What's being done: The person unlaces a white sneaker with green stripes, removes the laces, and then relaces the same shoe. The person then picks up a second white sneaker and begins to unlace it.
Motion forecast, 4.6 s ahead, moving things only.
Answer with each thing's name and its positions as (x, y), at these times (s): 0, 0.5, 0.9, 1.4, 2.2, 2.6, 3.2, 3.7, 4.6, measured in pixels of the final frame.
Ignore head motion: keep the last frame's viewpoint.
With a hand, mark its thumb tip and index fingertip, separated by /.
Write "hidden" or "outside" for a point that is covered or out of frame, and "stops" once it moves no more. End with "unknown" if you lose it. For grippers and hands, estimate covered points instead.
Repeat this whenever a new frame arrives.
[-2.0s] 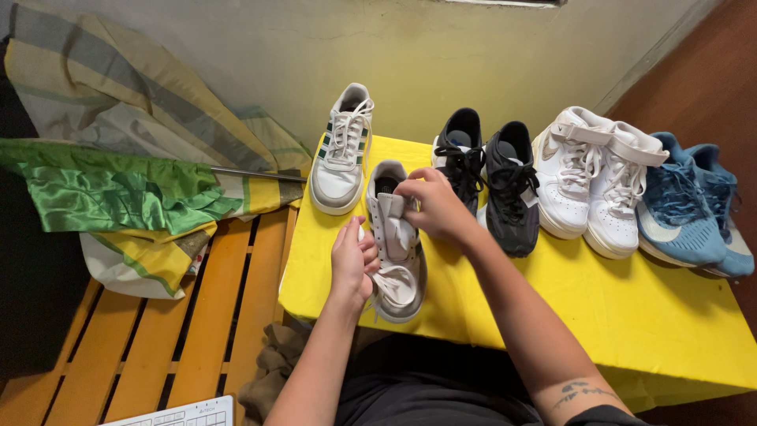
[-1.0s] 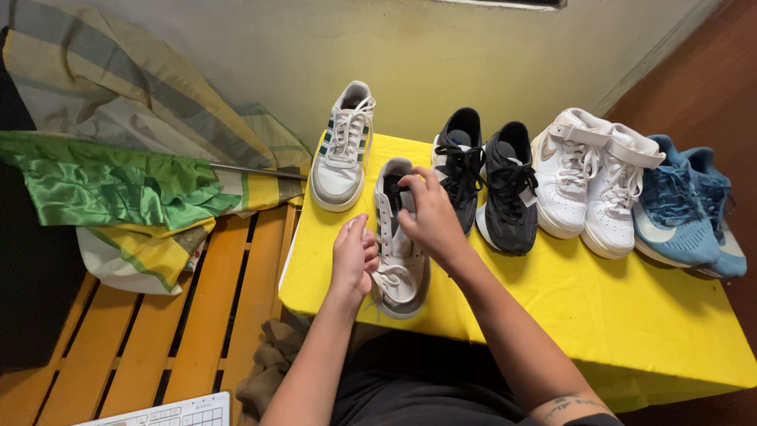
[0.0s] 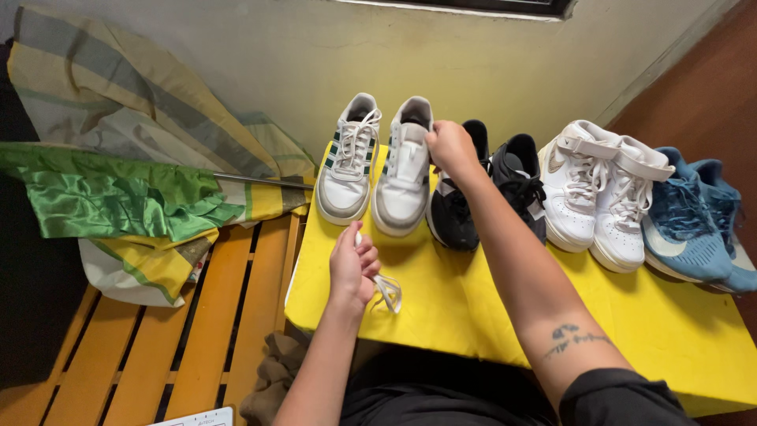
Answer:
white shoelace: (383, 286) (384, 263) (379, 232) (375, 259) (397, 271) stops
white sneaker with green stripes: (349, 161) (349, 161) (349, 161) (349, 161) (351, 154) (355, 169) (496, 330) (489, 340) (494, 342)
white shoelace: (356, 141) (356, 141) (356, 141) (356, 141) (355, 139) (360, 158) (520, 315) (513, 336) (518, 322)
left hand: (352, 225)/(362, 224) (344, 210)/(354, 213) (352, 213)/(359, 211) (361, 178)/(333, 155) (355, 158)/(339, 147) (364, 192)/(343, 175) (507, 334)/(503, 310) (495, 320)/(490, 304) (466, 231)/(474, 231)
right hand: (431, 137)/(428, 141) (392, 179)/(400, 171) (399, 244)/(392, 235) (398, 259)/(397, 235) (389, 224)/(387, 198) (398, 206)/(398, 176) (511, 319)/(497, 287) (514, 320)/(499, 300) (512, 323)/(515, 284)

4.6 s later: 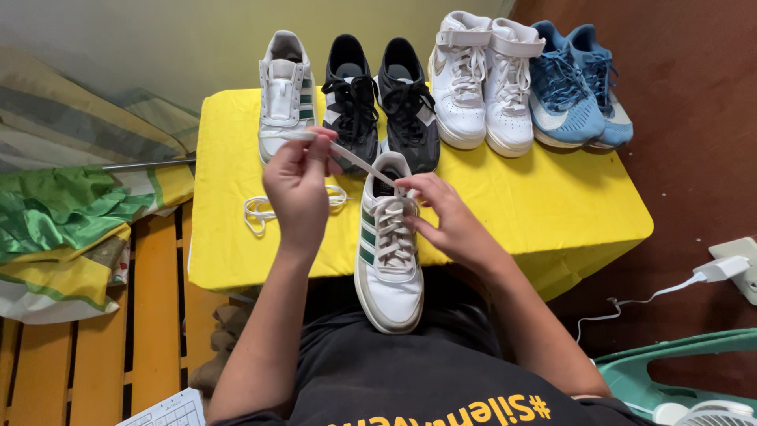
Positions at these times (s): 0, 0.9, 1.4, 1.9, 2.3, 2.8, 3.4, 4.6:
white shoelace: (388, 213) (403, 224) (401, 227) (399, 228) (393, 233) (395, 230) (392, 230) (362, 231)
left hand: (327, 142)/(336, 140) (383, 185)/(380, 195) (395, 200)/(383, 183) (395, 202)/(388, 198) (387, 212)/(383, 207) (395, 207)/(392, 207) (395, 211)/(392, 204) (266, 158)/(280, 164)
right hand: (406, 223)/(398, 185) (463, 138)/(454, 150) (435, 152)/(428, 153) (430, 134)/(430, 130) (398, 222)/(400, 208) (413, 199)/(407, 196) (413, 201)/(407, 196) (401, 204)/(404, 197)

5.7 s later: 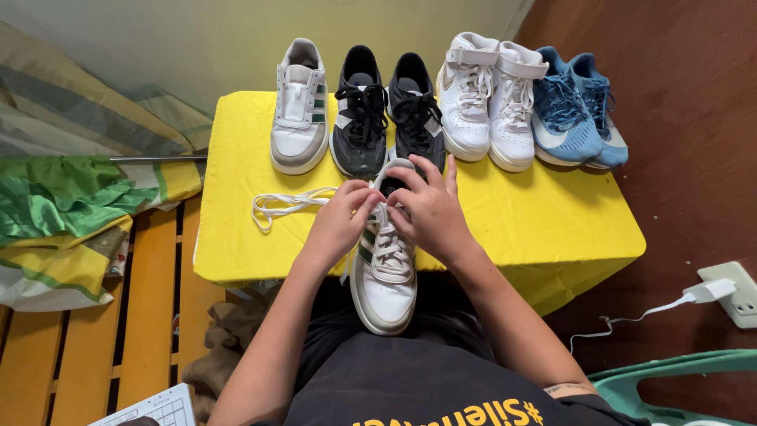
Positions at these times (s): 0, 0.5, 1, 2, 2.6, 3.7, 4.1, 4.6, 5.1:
white shoelace: (389, 240) (396, 226) (402, 235) (392, 238) (371, 229) (387, 239) (391, 243) (385, 245) (395, 239)
left hand: (375, 198)/(378, 199) (366, 208)/(380, 200) (369, 211)/(380, 202) (384, 213)/(373, 209) (316, 177)/(325, 169) (370, 203)/(363, 187) (374, 203)/(373, 196) (388, 204)/(377, 191) (383, 203)/(377, 194)
right hand: (390, 211)/(396, 206) (435, 193)/(438, 174) (463, 171)/(468, 171) (413, 212)/(411, 209) (411, 214)/(409, 211) (412, 211)/(410, 210) (413, 213)/(412, 211) (386, 235)/(393, 213) (403, 211)/(401, 198)

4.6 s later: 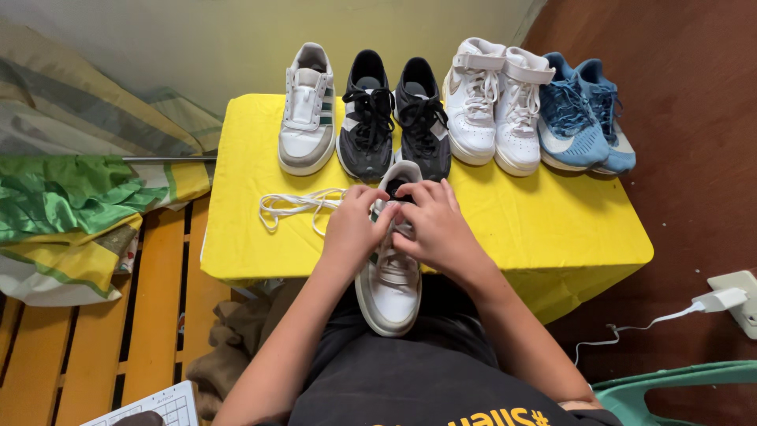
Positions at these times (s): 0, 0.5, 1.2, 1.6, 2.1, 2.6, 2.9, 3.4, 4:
white shoelace: (392, 248) (401, 243) (401, 244) (412, 235) (408, 245) (414, 249) (409, 251) (393, 235) (395, 240)
left hand: (395, 208)/(384, 195) (390, 207)/(384, 198) (392, 209)/(383, 200) (392, 208)/(384, 202) (393, 207)/(386, 199) (414, 238)/(411, 231) (413, 236)/(411, 233) (356, 184)/(361, 189) (357, 182)/(362, 184)
right hand: (392, 239)/(400, 217) (410, 215)/(408, 202) (412, 229)/(405, 216) (484, 172)/(489, 173) (433, 189)/(440, 190) (427, 204)/(440, 187) (425, 210)/(429, 190) (423, 210)/(423, 194) (423, 210)/(423, 195)

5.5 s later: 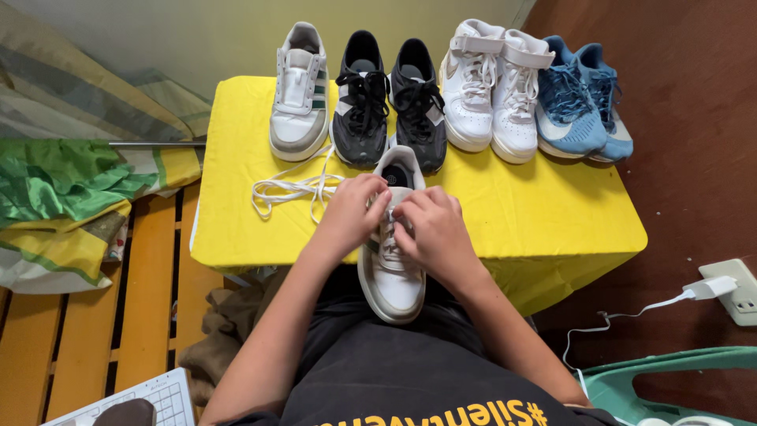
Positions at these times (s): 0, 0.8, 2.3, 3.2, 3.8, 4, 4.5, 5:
white shoelace: (390, 233) (399, 227) (413, 230) (405, 228) (416, 229) (415, 230) (421, 228) (422, 225)
left hand: (390, 196)/(384, 194) (385, 202)/(381, 199) (394, 207)/(390, 203) (377, 185)/(372, 170) (404, 233)/(398, 218) (402, 231)/(396, 221) (406, 231)/(400, 230) (404, 229)/(400, 224)
right hand: (394, 228)/(397, 219) (419, 206)/(412, 202) (463, 187)/(466, 154) (416, 232)/(420, 219) (430, 215)/(438, 206) (442, 217)/(441, 203) (446, 210)/(444, 209) (478, 197)/(469, 200)

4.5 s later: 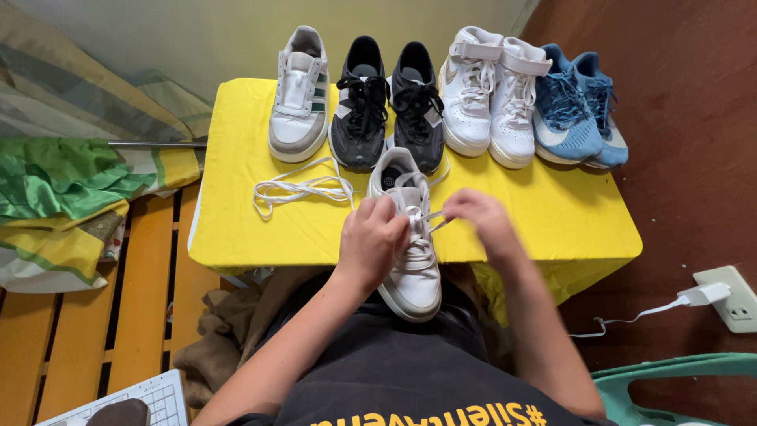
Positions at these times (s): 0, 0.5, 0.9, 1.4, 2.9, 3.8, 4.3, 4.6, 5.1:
white shoelace: (421, 227) (423, 224) (417, 229) (433, 232) (398, 230) (361, 211) (401, 242) (420, 236) (398, 237)
left hand: (406, 230)/(400, 229) (405, 228)/(401, 223) (405, 228)/(400, 222) (405, 228)/(402, 220) (391, 225)/(369, 227) (238, 129)/(251, 148) (390, 217)/(388, 211) (410, 234)/(411, 227) (376, 212)/(383, 218)
right hand: (446, 209)/(444, 209) (479, 197)/(469, 200) (441, 216)/(453, 191) (518, 165)/(526, 174) (409, 206)/(413, 189) (410, 204)/(413, 187) (416, 237)/(414, 226) (449, 183)/(464, 157) (413, 210)/(420, 182)

